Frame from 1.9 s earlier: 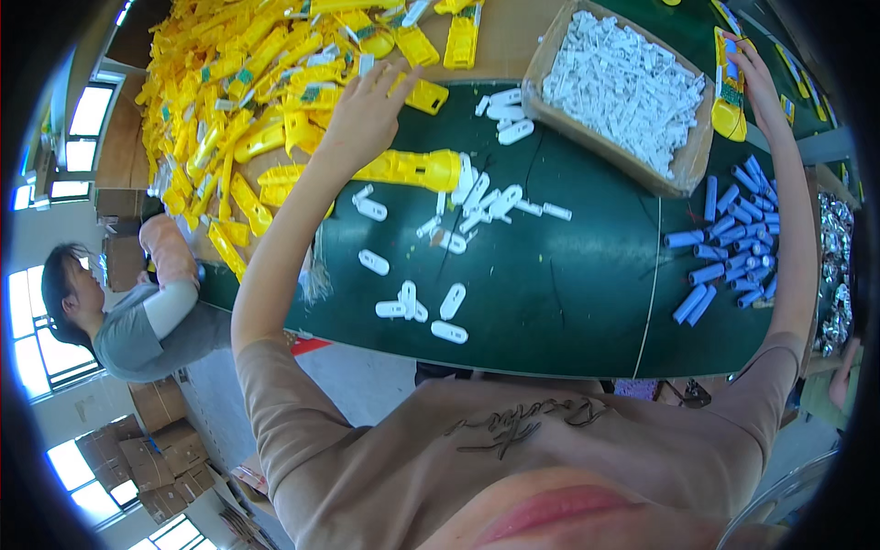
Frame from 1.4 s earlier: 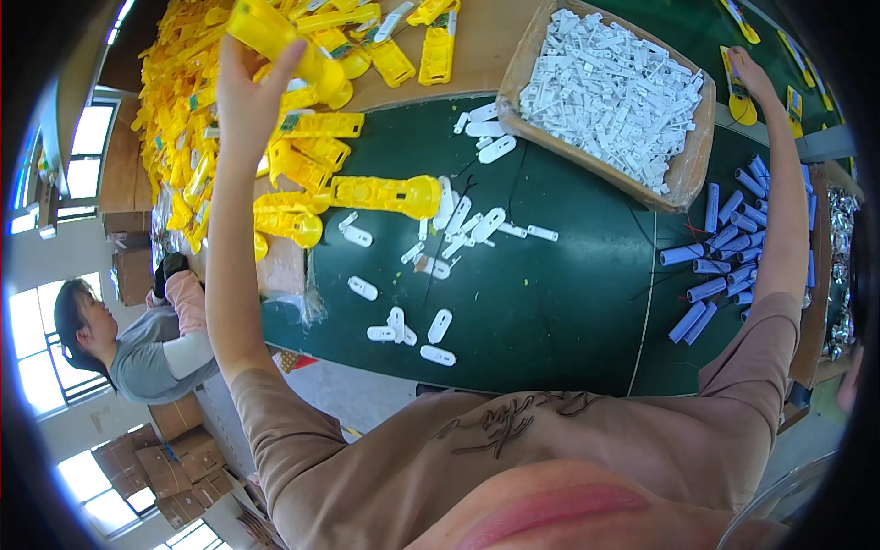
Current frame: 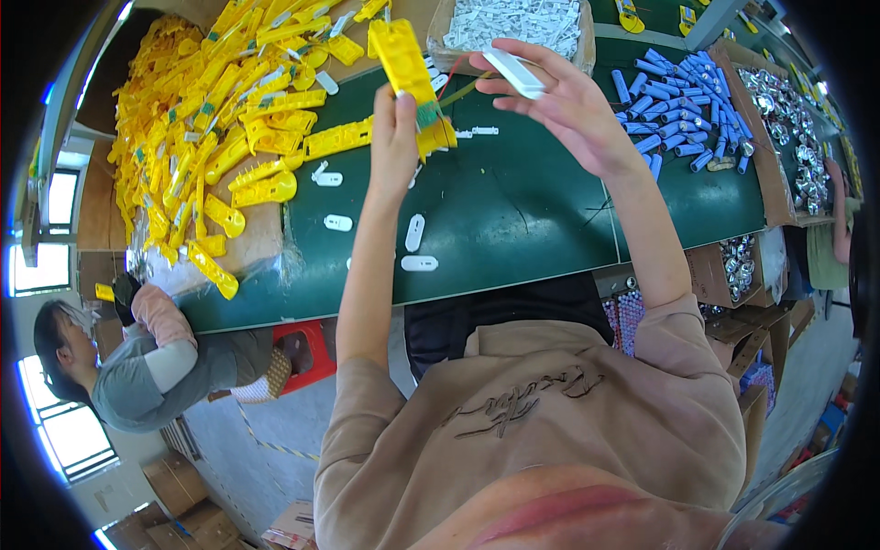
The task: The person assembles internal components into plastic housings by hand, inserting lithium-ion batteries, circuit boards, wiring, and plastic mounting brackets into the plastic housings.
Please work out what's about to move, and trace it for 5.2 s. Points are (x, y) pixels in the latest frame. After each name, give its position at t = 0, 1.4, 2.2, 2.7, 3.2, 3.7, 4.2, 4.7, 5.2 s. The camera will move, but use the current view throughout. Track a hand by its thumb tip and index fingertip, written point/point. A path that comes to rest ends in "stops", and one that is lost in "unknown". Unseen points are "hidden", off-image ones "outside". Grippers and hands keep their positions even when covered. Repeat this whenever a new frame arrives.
yellow plastic housing: (411, 85) (483, 141) (483, 140) (463, 119) (439, 116) (440, 127) (461, 124) (470, 129) (455, 122)
blue lithium-ion battery: (645, 144) (645, 144) (645, 144) (645, 144) (645, 144) (645, 144) (597, 121) (492, 110) (473, 110)
left hand: (409, 95)/(417, 86) (456, 142)/(478, 143) (467, 142)/(474, 124) (461, 134)/(452, 105) (442, 130)/(431, 112) (439, 136)/(438, 118) (460, 137)/(460, 113) (473, 143)/(462, 114) (461, 142)/(444, 114)
right hand: (533, 92)/(494, 49) (536, 73)/(504, 89) (492, 113)/(493, 83) (478, 123)/(479, 132) (456, 151)/(461, 145) (504, 154)/(499, 137) (587, 123)/(581, 104) (479, 98)/(488, 86) (468, 85)/(474, 85)

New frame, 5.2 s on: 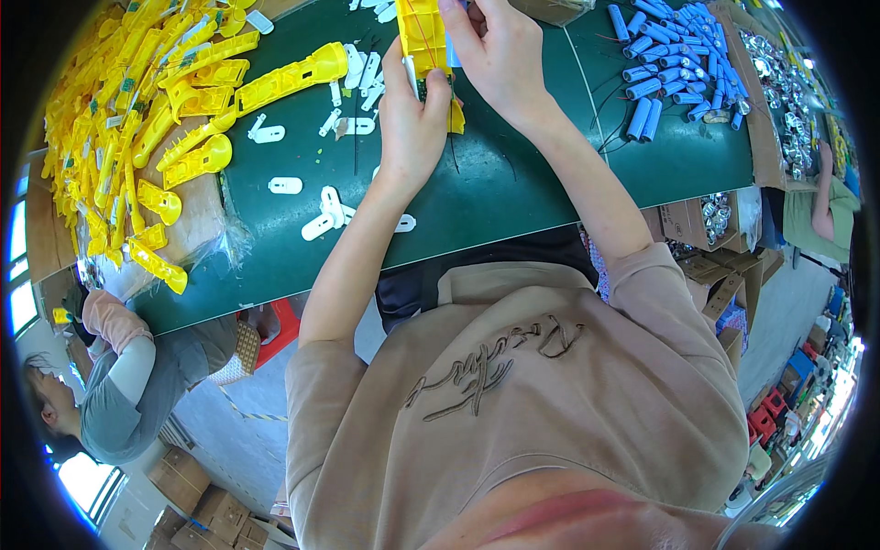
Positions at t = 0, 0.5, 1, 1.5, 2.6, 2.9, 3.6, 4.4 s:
blue lithium-ion battery: (451, 34) (439, 35) (434, 34) (425, 29) (409, 27) (412, 28) stops
left hand: (434, 72)/(412, 39) (444, 75)/(412, 41) (441, 74)/(408, 41) (436, 66)/(420, 38) (416, 68)/(413, 40) (418, 72)/(414, 39) (423, 74)/(419, 48) (419, 80)/(412, 49)
right hand: (452, 2)/(459, 3) (434, 9)/(439, 4) (437, 10)/outside (425, 19)/outside outside outside outside outside

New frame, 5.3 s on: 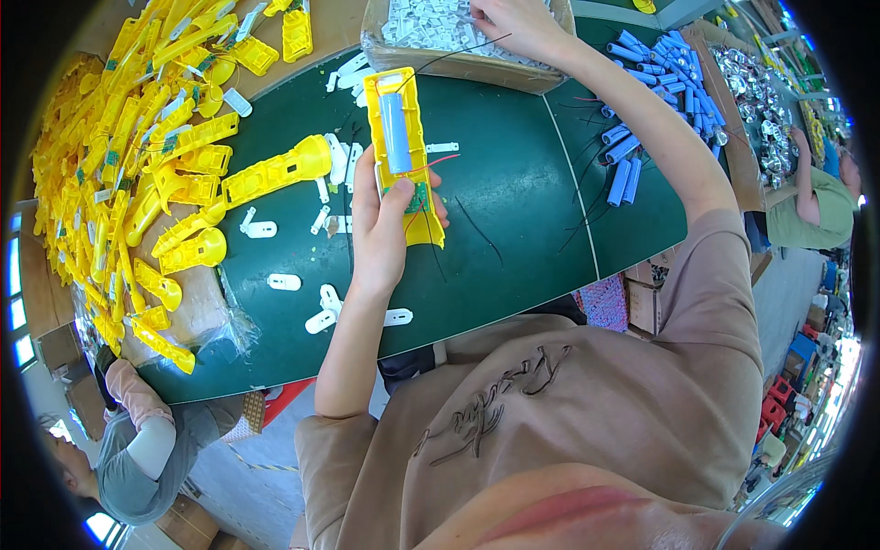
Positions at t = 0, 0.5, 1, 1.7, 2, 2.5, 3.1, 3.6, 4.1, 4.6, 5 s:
yellow plastic housing: (403, 155) (405, 150) (425, 146) (424, 154) (434, 152) (480, 115) outside outside stops
yellow plastic housing: hidden hidden hidden hidden hidden hidden (193, 72) (361, 27) (370, 150) (282, 129) (443, 173)
blue lithium-ion battery: (395, 133) (407, 155) (428, 139) (418, 128) (432, 130) (480, 84) outside outside outside outside hidden
white plastic mounting bracket: hidden (492, 68) (424, 80) (415, 76) (425, 78) hidden hidden hidden hidden hidden hidden
left hand: (405, 180)/(398, 143) (423, 204)/(385, 146) (427, 193)/(393, 136) (428, 184)/(408, 133) (439, 186)/(416, 137) (420, 196)/(378, 134) (199, 94)/(188, 83) (313, 29)/outside (339, 243)/(405, 113) (237, 158)/(298, 114) (430, 214)/(429, 172)
right hand: (473, 21)/(481, 13) (490, 76)/(470, 55) (450, 89)/(444, 74) (455, 104)/(429, 71) (430, 133)/(428, 70) (487, 63)/(476, 26) outside (430, 116)/(417, 4) (540, 210)/(380, 261) (562, 250)/(511, 197) (512, 120)/(490, 160)

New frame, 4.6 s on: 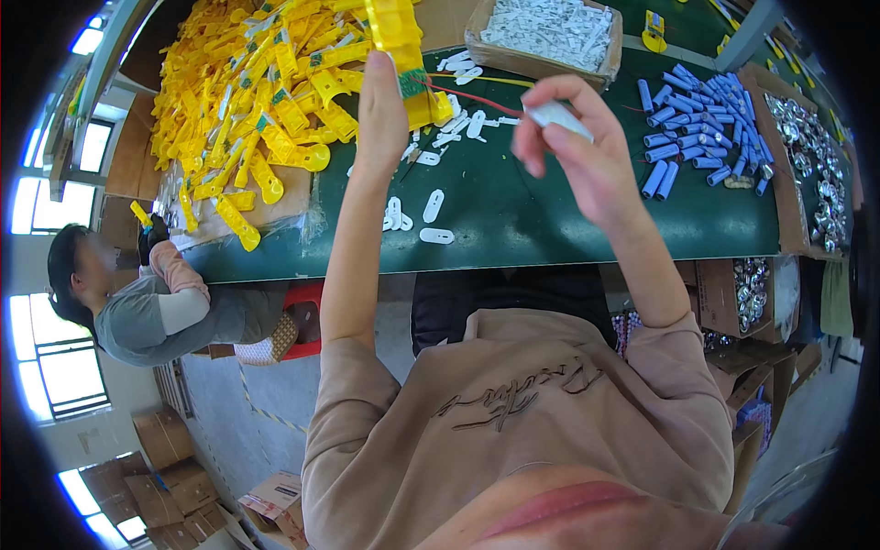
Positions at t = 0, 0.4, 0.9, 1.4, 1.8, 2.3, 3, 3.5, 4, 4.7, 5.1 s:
yellow plastic housing: (404, 55) (498, 112) (538, 165) (549, 148) (517, 120) (479, 95) (459, 77) (466, 80) (474, 84) (480, 89) (484, 94)
white plastic mounting bracket: hidden hidden hidden hidden hidden hidden hidden hidden (564, 58) (565, 173) (564, 166)
left hand: (377, 56)/(415, 55) (482, 129)/(491, 114) (509, 165)/(529, 175) (522, 151)/(533, 129) (501, 138)/(503, 110) (461, 109)/(466, 96) (465, 97)/(462, 79) unknown
right hand: (542, 113)/(517, 89) (542, 77)/(530, 107) (574, 90)/(536, 100) (559, 123)/(555, 91) (529, 131)/(529, 130) (494, 128)/(503, 130) (496, 103)/(499, 98) (543, 58)/(551, 59) (572, 57)/(553, 40) (585, 146)/(586, 136) (572, 174)/(570, 166)

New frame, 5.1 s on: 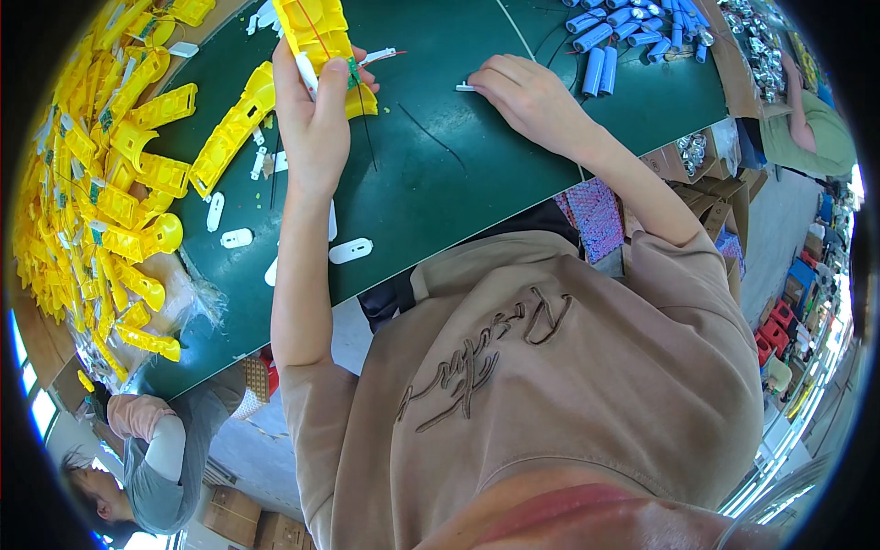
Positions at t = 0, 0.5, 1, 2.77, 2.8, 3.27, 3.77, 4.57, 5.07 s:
yellow plastic housing: (323, 39) (382, 27) (404, 38) (400, 57) (399, 55) (382, 62) (375, 64) (353, 51) (365, 43)
blue lithium-ion battery: (593, 71) hidden hidden (440, 38) (429, 35) (391, 43) (376, 42) (345, 29) (363, 28)
white plastic mounting bracket: (469, 87) (509, 41) outside outside outside outside (359, 2) outside outside
left hand: (337, 58)/(322, 24) (392, 94)/(376, 33) (405, 99)/(394, 45) (406, 88)/(399, 50) (407, 87)/(397, 48) (401, 84)/(390, 55) (389, 80)/(384, 63) (367, 86)/(357, 55) (396, 88)/(356, 42)
right hand: (483, 93)/(477, 84) (518, 45)/(496, 27) outside (437, 27)/outside (422, 25)/outside (384, 33)/(392, 17) (377, 28)/outside outside (374, 35)/outside

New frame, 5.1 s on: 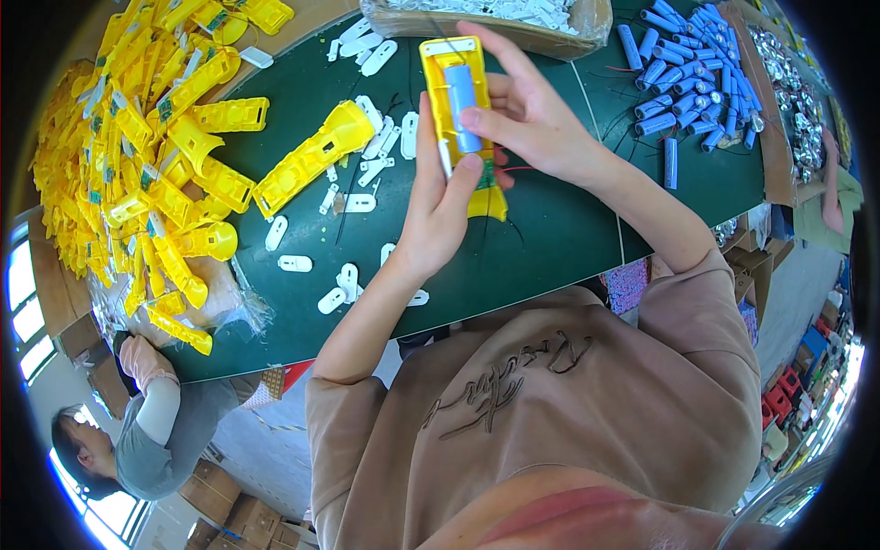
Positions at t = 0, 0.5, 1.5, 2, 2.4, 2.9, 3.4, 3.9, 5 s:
yellow plastic housing: (463, 126) outside outside outside hidden hidden hidden hidden hidden
yellow plastic housing: hidden hidden (244, 12) (366, 106) (336, 110) (454, 110) (445, 132) (446, 134) (387, 109)
blue lithium-ion battery: (463, 109) outside hidden hidden hidden hidden hidden hidden hidden
left hand: (477, 164)/(442, 102) (257, 147)/(250, 106) unknown
right hand: (470, 114)/(469, 39) outside (369, 41)/outside (479, 120)/(379, 163) (664, 176)/(575, 115) (490, 51)/(487, 98) (488, 76)/(446, 66) (459, 132)/(452, 51) (423, 152)/(432, 146)

